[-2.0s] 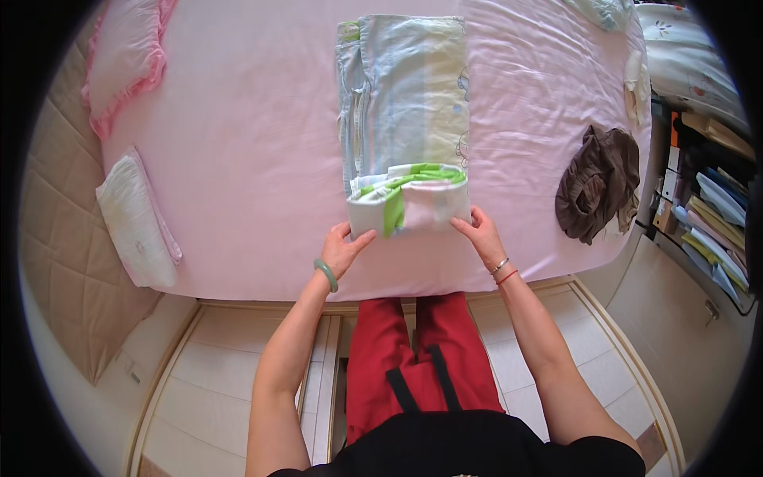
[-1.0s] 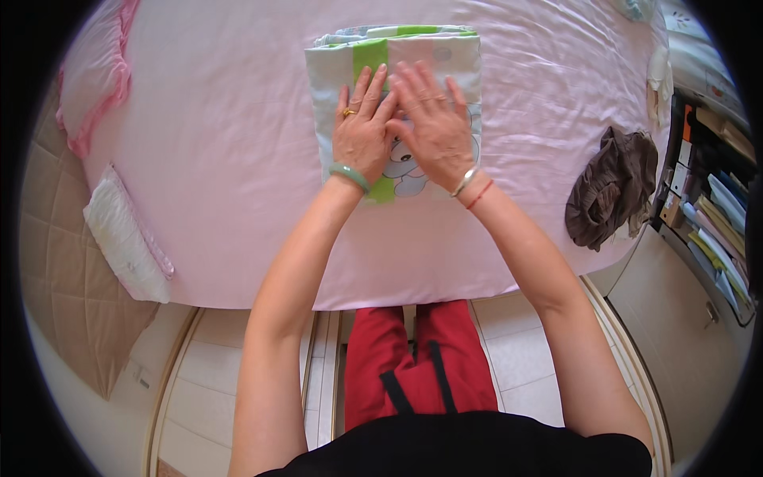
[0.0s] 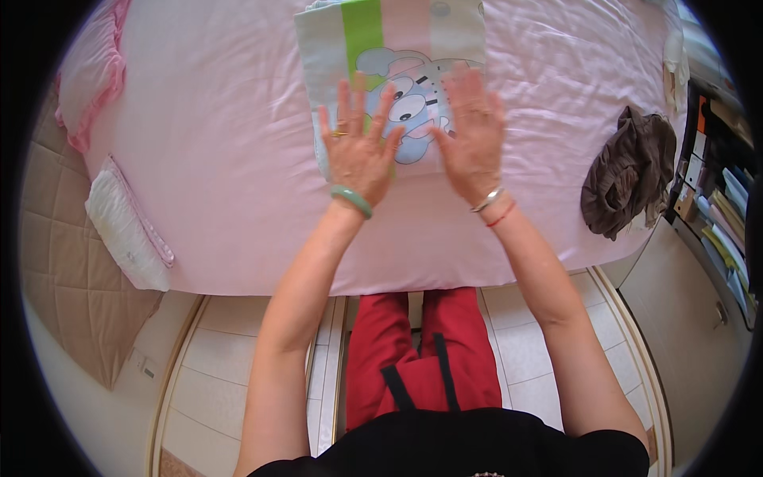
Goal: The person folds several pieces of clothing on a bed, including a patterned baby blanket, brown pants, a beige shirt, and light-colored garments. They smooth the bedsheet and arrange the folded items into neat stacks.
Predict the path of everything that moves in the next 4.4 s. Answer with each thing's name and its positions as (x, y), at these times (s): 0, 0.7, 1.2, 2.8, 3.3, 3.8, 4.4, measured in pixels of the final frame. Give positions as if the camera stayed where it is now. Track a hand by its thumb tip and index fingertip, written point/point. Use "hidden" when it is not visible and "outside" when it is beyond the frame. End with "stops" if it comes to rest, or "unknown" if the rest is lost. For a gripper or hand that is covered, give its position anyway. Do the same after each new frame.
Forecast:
cartoon-patterned baby blanket: (399, 81) (399, 81) (398, 81) (343, 132) (328, 140) (169, 223) (132, 250)
left hand: (401, 127)/(389, 86) (378, 103)/(336, 86) (370, 144)/(381, 144) (293, 173)/(300, 164) (316, 179)/(299, 163) (182, 261)/(180, 252) (141, 282)/(137, 292)
right hand: (422, 126)/(444, 77) (404, 66)/(402, 24) (445, 27)/(467, 15) (405, 81)/(433, 78) (366, 74)/(392, 69) (136, 175)/(148, 158) (94, 223)/(84, 209)

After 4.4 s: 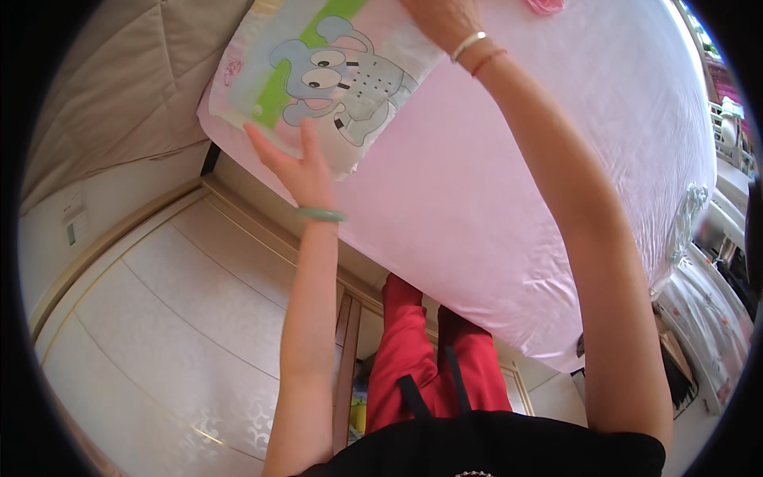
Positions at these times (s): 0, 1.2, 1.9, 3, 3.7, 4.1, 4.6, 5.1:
cartoon-patterned baby blanket: (328, 72) (378, 54) stops
dark brown pants: (617, 327) (617, 327) (617, 327) (617, 327) (617, 327) (617, 327) (614, 338) (624, 365)
left hand: (302, 121)/(250, 117) (401, 128)/(391, 92) (448, 203)/(446, 170) (577, 234)/(597, 220) (576, 262)/(590, 254) (493, 370)/(496, 363) (582, 326)/(586, 324) (615, 356)/(619, 356)
right hand: outside (457, 40)/(467, 26) (422, 301)/(411, 282) (599, 220)/(615, 216) (599, 255)/(614, 255) (544, 356)/(551, 357) (597, 328)/(596, 325) (597, 349)/(596, 349)

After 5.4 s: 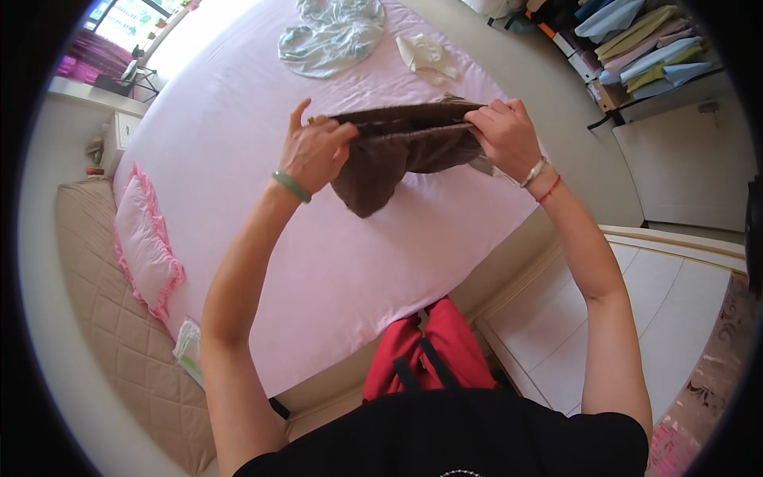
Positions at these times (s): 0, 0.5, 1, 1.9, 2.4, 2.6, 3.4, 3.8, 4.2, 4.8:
dark brown pants: (399, 145) (387, 140) (362, 199) (409, 213) (300, 278) (307, 273) (442, 209) (463, 264) (394, 268) (391, 247)
left hand: (350, 145)/(347, 138) (312, 104)/(304, 88) (361, 122)/(378, 118) (337, 221)/(306, 194) (228, 291)/(222, 265) (247, 270)/(243, 255) (398, 228)/(392, 217) (438, 312)/(454, 295) (398, 324)/(392, 329) (410, 256)/(390, 259)
right hand: (472, 128)/(471, 121) (444, 89)/(461, 68) (349, 123)/(369, 108) (332, 232)/(325, 228) (260, 285)/(262, 273) (259, 278)/(265, 262) (429, 193)/(418, 199) (409, 207)/(404, 209) (363, 206)/(357, 201) (508, 245)/(490, 253)

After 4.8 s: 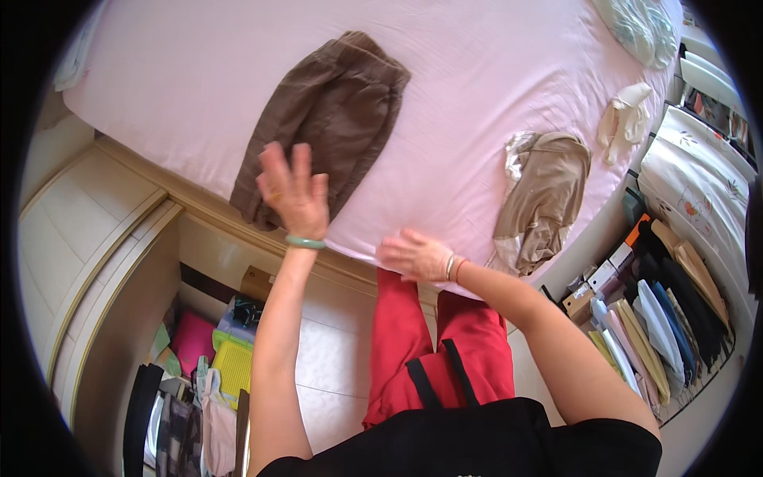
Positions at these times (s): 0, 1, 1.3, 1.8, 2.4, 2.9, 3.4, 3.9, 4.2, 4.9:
beige shirt with white striped trim: (540, 200) (424, 196) (411, 181) (411, 181) (411, 181) (411, 181) (431, 200) (432, 308) (511, 241) (537, 235)
left hand: (323, 173)/(302, 144) (384, 170)/(375, 153) (491, 132)/(499, 101) (501, 224)/(517, 207) (504, 244)/(507, 223) (445, 281)/(431, 272) (429, 267)/(426, 257) outside/(469, 429) (484, 287)/(439, 260) (561, 281)/(560, 266)
right hand: (403, 282)/(382, 263) (518, 100)/(519, 72) (471, 211)/(456, 190) (524, 156)/(526, 128) (526, 247)/(515, 240) (481, 302)/(473, 301) (463, 227)/(468, 182) (499, 217)/(467, 213) (563, 228)/(560, 214) (523, 252)/(520, 237)

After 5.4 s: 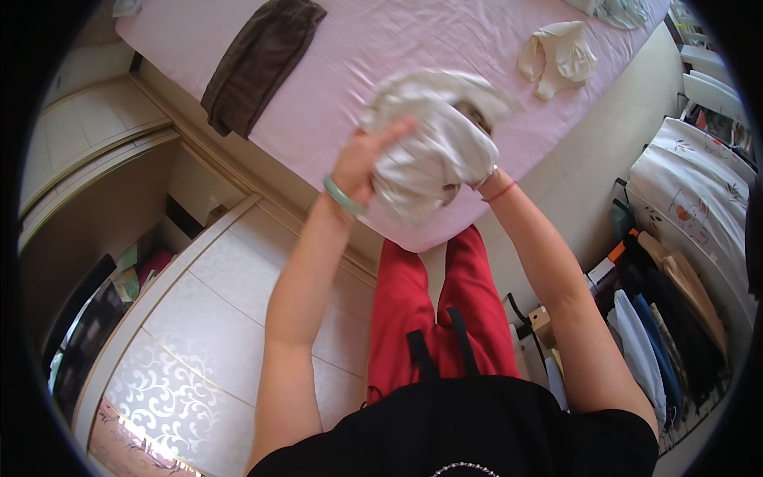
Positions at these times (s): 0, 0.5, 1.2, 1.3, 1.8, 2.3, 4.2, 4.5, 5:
beige shirt with white striped trim: (429, 143) (442, 152) (414, 163) (421, 163) (426, 127) (381, 130) (473, 146) (434, 130) (414, 123)
left hand: (409, 120)/(413, 111) (326, 169)/(321, 170) (333, 135)/(323, 120) (335, 143)/(329, 130) (397, 95)/(395, 87) (336, 63)/(326, 47) (444, 178)/(450, 146) (326, 159)/(310, 140) (384, 141)/(377, 131)
right hand: (449, 143)/(435, 121) (552, 135)/(542, 130) (446, 219)/(449, 212) (449, 207)/(449, 201) (464, 109)/(469, 85) (411, 143)/(417, 141) (558, 141)/(556, 108) (513, 129)/(516, 100) (418, 150)/(417, 101)

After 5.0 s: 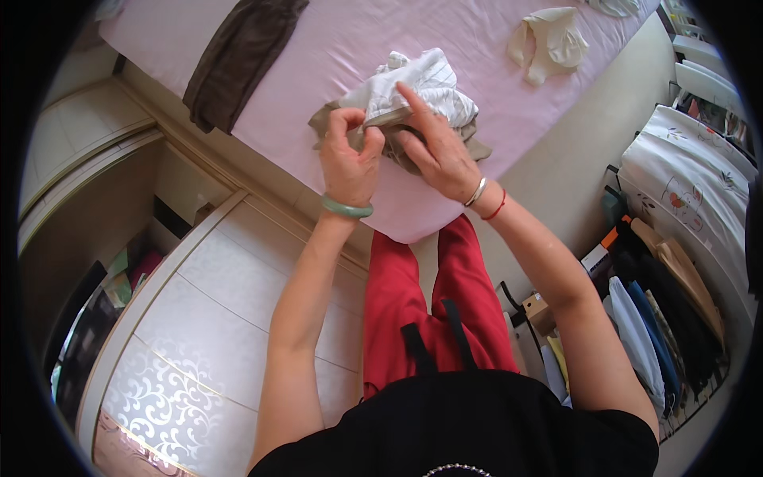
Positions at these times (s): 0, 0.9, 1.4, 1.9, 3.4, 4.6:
beige shirt with white striped trim: (403, 110) (365, 285) (661, 365) (598, 448) (306, 96) (305, 85)
left hand: (371, 129)/(364, 118) (230, 219)/(209, 166) unknown
right hand: (407, 137)/(405, 87) (641, 87)/(636, 50) unknown

